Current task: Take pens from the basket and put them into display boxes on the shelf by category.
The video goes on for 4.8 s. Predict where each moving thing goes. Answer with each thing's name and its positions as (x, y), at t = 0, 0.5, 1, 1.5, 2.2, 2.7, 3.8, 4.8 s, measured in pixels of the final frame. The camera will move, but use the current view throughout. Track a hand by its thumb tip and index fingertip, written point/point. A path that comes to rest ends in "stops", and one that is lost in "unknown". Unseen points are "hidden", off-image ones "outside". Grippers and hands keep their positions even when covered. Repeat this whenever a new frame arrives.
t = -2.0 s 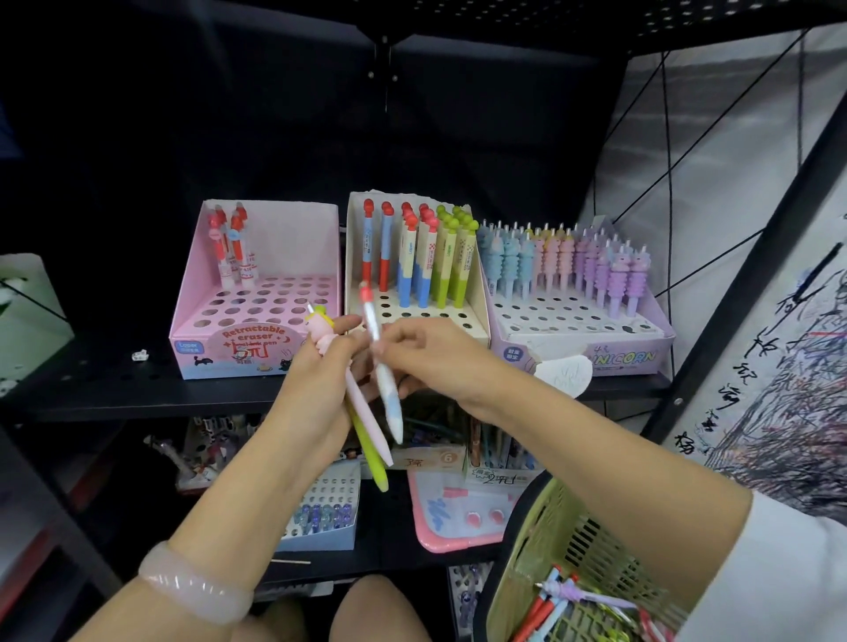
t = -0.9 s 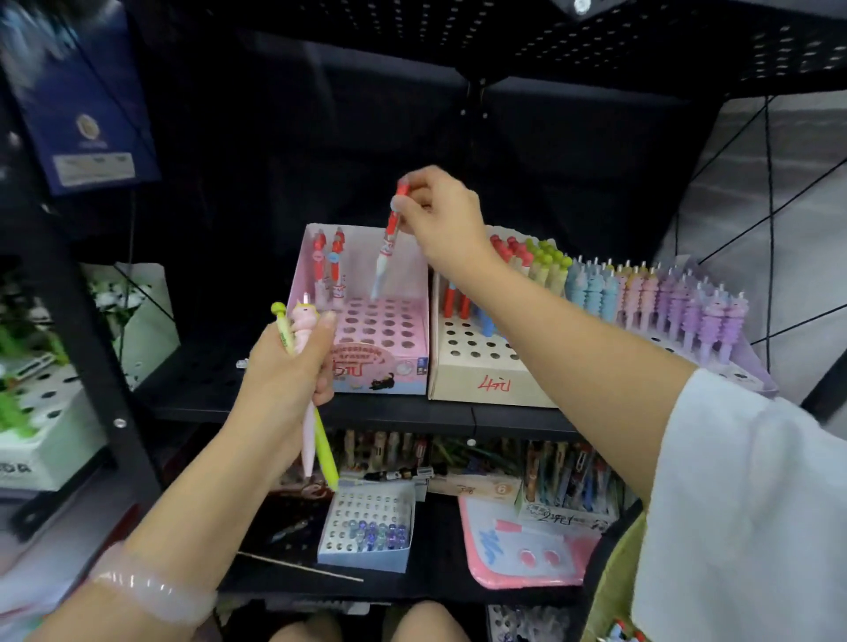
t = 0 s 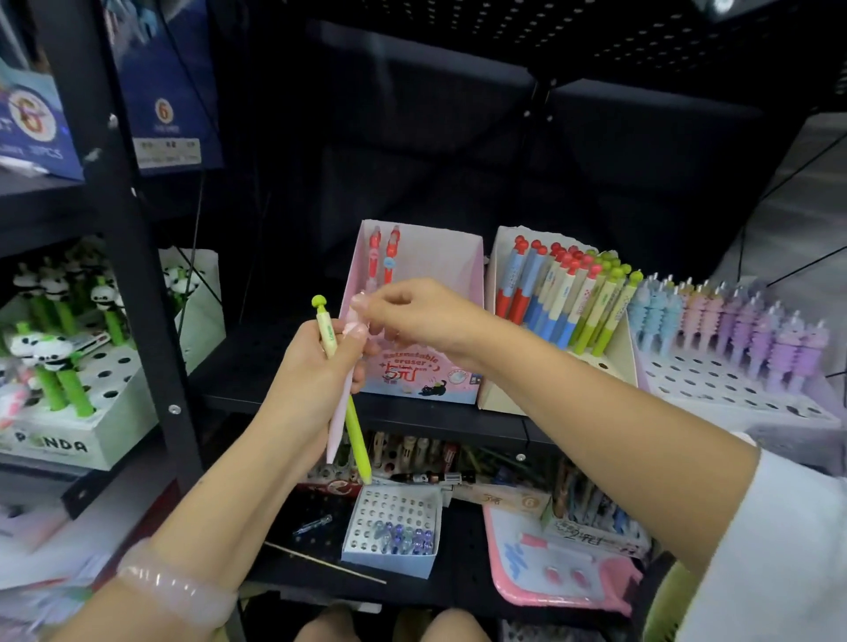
pink unicorn pen: (344, 387) (538, 319) (743, 285) (717, 313) (749, 325) hidden hidden hidden
green ball-top pen: (344, 390) (473, 388) (597, 375) (578, 385) (587, 384) (644, 291) hidden hidden
left hand: (359, 319)/(366, 329) (489, 326)/(497, 334) (590, 309)/(617, 326) (568, 333)/(596, 341) (584, 340)/(595, 339) (571, 345)/(574, 316) outside/(697, 639) outside/(700, 639)
right hand: (351, 300)/(356, 327) (533, 284)/(521, 295) (756, 255)/(751, 255) (715, 288)/(712, 289) (625, 302)/(619, 313) (655, 259)/(658, 269) outside outside

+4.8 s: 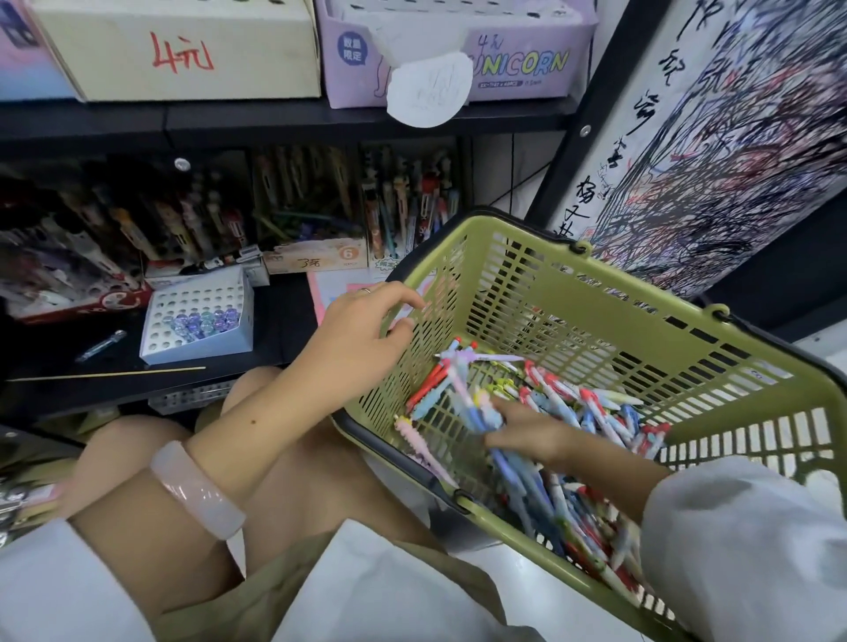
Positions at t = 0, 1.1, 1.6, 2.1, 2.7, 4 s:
white and blue pen with pink ball top: hidden (546, 206) (630, 115) (557, 164) (464, 203) outside
pink unicorn pen: hidden hidden (536, 212) (505, 313) (441, 331) (72, 173)
blue unicorn pen: hidden hidden hidden hidden (434, 239) outside
blue unicorn pen: hidden (512, 235) (594, 143) (523, 209) (440, 225) outside
blue unicorn pen: hidden hidden (463, 304) (424, 264) (418, 225) outside
blue unicorn pen: hidden (431, 366) (407, 349) (401, 329) (414, 307) outside
left hand: (409, 311)/(428, 300) (500, 336)/(503, 318) (472, 329)/(470, 320) (450, 283)/(459, 280) (459, 210)/(469, 201) (22, 25)/(34, 15)
right hand: (476, 440)/(473, 398) (512, 217)/(518, 197) (604, 114)/(599, 87) (523, 171)/(517, 136) (454, 199)/(420, 194) outside

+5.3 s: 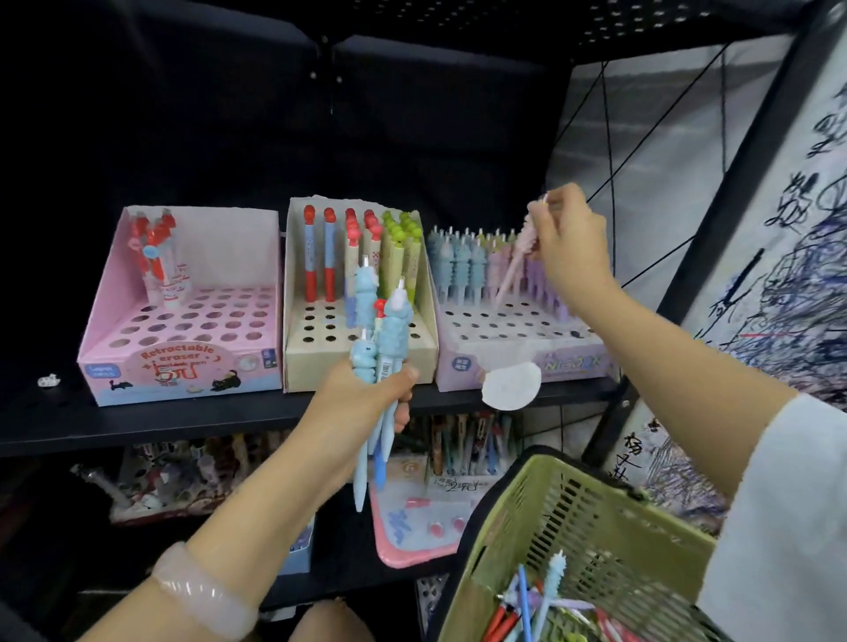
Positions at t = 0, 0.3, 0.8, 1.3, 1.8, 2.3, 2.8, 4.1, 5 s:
pink unicorn pen: (519, 252) (524, 261) (510, 274) hidden hidden hidden hidden hidden hidden
blue unicorn pen: (389, 364) (404, 347) (404, 354) (439, 275) (466, 255) (459, 266) (452, 270) hidden hidden
blue unicorn pen: (393, 357) (396, 350) (387, 349) (390, 357) (378, 371) (385, 369) (387, 361) (468, 264) hidden
cream and blue pen with red ball top: (380, 397) (392, 384) (391, 397) (392, 408) (368, 393) (375, 379) (375, 377) (368, 388) (370, 273)
blue unicorn pen: (367, 338) (379, 328) (371, 329) (369, 333) (347, 332) (348, 329) (345, 330) (342, 344) (302, 349)
blue unicorn pen: (363, 421) (375, 407) (371, 408) (372, 413) (352, 415) (358, 413) (361, 412) (349, 424) (287, 440)
left hand: (411, 368)/(409, 372) (420, 360)/(414, 360) (413, 354)/(411, 361) (414, 344)/(412, 355) (382, 347)/(385, 359) (388, 345)/(393, 349) (386, 342)/(393, 341) (376, 354)/(383, 355) (319, 364)/(333, 364)
right hand: (535, 198)/(539, 205) (533, 217)/(544, 219) (524, 266)/(527, 238) (459, 230)/(452, 238) (474, 214)/(478, 205) (459, 243)/(467, 235) (401, 302)/(401, 330) (402, 289)/(403, 300) (367, 245)/(389, 271)

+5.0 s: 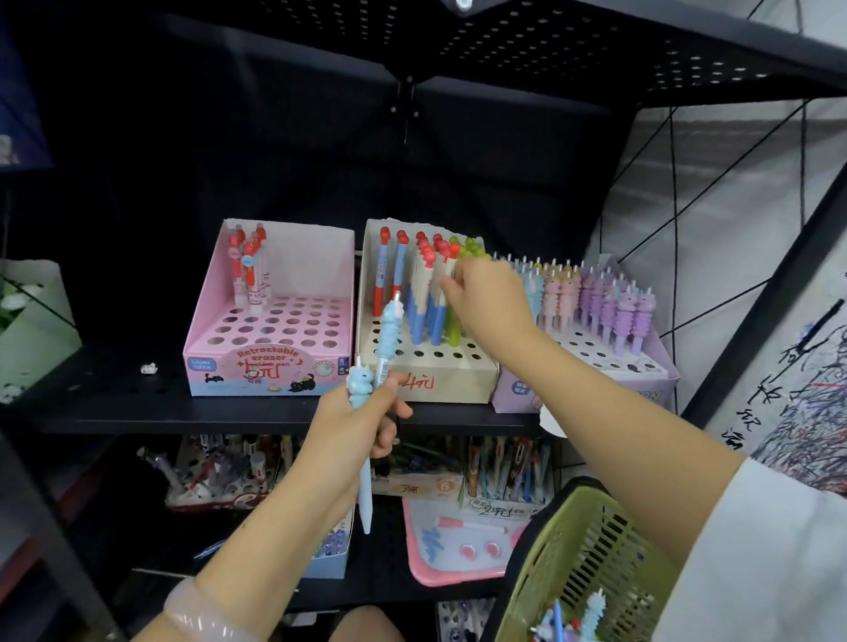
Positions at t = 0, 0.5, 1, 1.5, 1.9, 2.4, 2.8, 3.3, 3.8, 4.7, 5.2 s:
blue unicorn pen: (384, 360) (420, 346) (571, 285) (550, 297) (551, 292) hidden hidden hidden hidden hidden hidden
blue unicorn pen: (363, 443) (401, 430) (443, 425) (453, 397) (455, 391) (548, 278) (529, 302) (527, 320) hidden hidden hidden
blue unicorn pen: (592, 617) (592, 617) (592, 617) (592, 617) (592, 617) (592, 617) (592, 617) (592, 617) (581, 619) outside (559, 632)
purple unicorn pen: (592, 638) (592, 638) (592, 638) (592, 638) (592, 638) (592, 638) (592, 638) (592, 638) (592, 638) outside outside
cream and blue pen with red ball top: (559, 622) (559, 622) (559, 622) (559, 622) (559, 622) (559, 622) (559, 622) (559, 622) (559, 622) outside outside
left hand: (393, 375)/(404, 376) (432, 360)/(442, 359) (443, 375)/(460, 378) (451, 365)/(467, 350) (458, 370)/(466, 358) (450, 371)/(465, 353) (437, 380)/(457, 365) (491, 472)/(518, 467) (542, 569)/(572, 571) stops
right hand: (440, 268)/(460, 293) (417, 316)/(416, 322) (571, 270)/(579, 270) (547, 286)/(554, 294) (516, 305)/(521, 306) (564, 237)/(568, 243) (523, 280)/(529, 272) (571, 389)/(561, 398) outside/(567, 636) (535, 630)/outside (518, 631)/outside

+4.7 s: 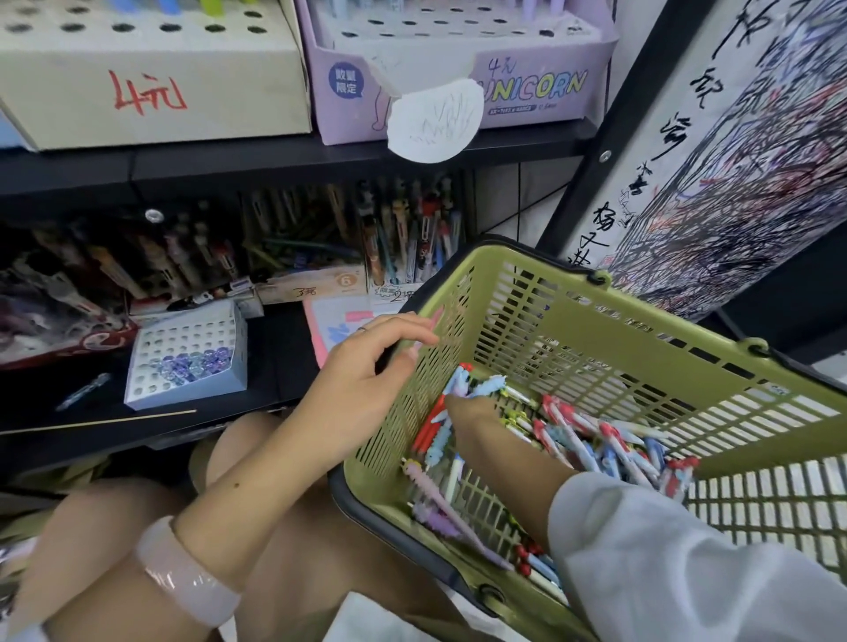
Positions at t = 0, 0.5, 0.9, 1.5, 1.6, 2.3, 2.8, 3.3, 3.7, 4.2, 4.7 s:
blue unicorn pen: (479, 392) (465, 388) (515, 345) (358, 108) (345, 74) outside outside outside hidden hidden hidden
red and light blue ball-top pen: (434, 424) (435, 419) (479, 391) (244, 145) (187, 110) (87, 45) (116, 59) (114, 47) outside outside outside
red and light blue ball-top pen: (435, 410) (428, 411) (472, 364) (177, 141) (131, 119) (7, 3) (46, 28) (31, 16) outside outside outside
purple unicorn pen: (466, 406) (454, 415) (502, 398) hidden hidden outside outside outside hidden hidden hidden
cream and blue pen with red ball top: (458, 450) (447, 457) (501, 557) hidden hidden hidden hidden hidden hidden hidden hidden
blue unicorn pen: (441, 441) (440, 435) (462, 448) (211, 421) (42, 402) outside (12, 176) outside outside outside outside
left hand: (414, 346)/(448, 342) (413, 344)/(448, 342) (445, 334)/(456, 296) (359, 231)/(372, 270) (336, 221)/(342, 259) (220, 119)/(254, 147) (227, 125)/(253, 160) (220, 119)/(254, 157) (127, 115)/(165, 162) outside outside
right hand: (447, 389)/(454, 404) (428, 394)/(430, 403) (463, 354)/(459, 353) (258, 154)/(259, 218) (221, 119)/(235, 186) outside outside outside outside outside outside

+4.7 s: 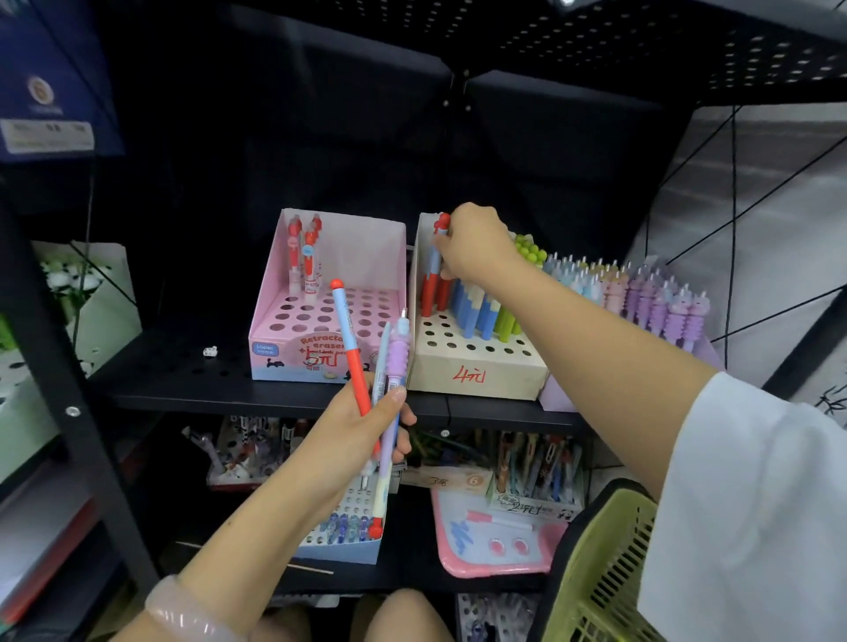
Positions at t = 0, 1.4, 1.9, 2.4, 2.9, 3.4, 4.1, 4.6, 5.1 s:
red and light blue ball-top pen: (351, 348) (453, 252) (451, 268) (451, 275) stops
purple unicorn pen: (394, 390) (398, 402) (398, 402) (410, 393) (504, 330) (716, 308) (710, 329) stops
cream and blue pen with red ball top: (385, 463) (391, 469) (390, 469) (404, 463) (454, 439) (536, 422) (546, 429) (525, 383) (495, 293)
blue unicorn pen: (377, 404) (379, 415) (379, 415) (390, 406) (440, 396) (529, 394) (529, 401) (481, 392) (423, 393)
left hand: (402, 384)/(408, 395) (402, 396)/(412, 400) (403, 398)/(413, 401) (416, 388)/(423, 393) (461, 373)/(473, 383) (546, 378)/(569, 377) (553, 377)/(555, 384) (497, 353)/(512, 356) (421, 367)/(441, 371)
right hand: (444, 237)/(454, 242) (448, 218)/(455, 230) (465, 223)/(463, 204) (441, 250)/(444, 259) (507, 290)/(505, 292) (717, 283)/(724, 278) (632, 310)/(629, 294) (531, 382)/(512, 370) (491, 285)/(490, 297)

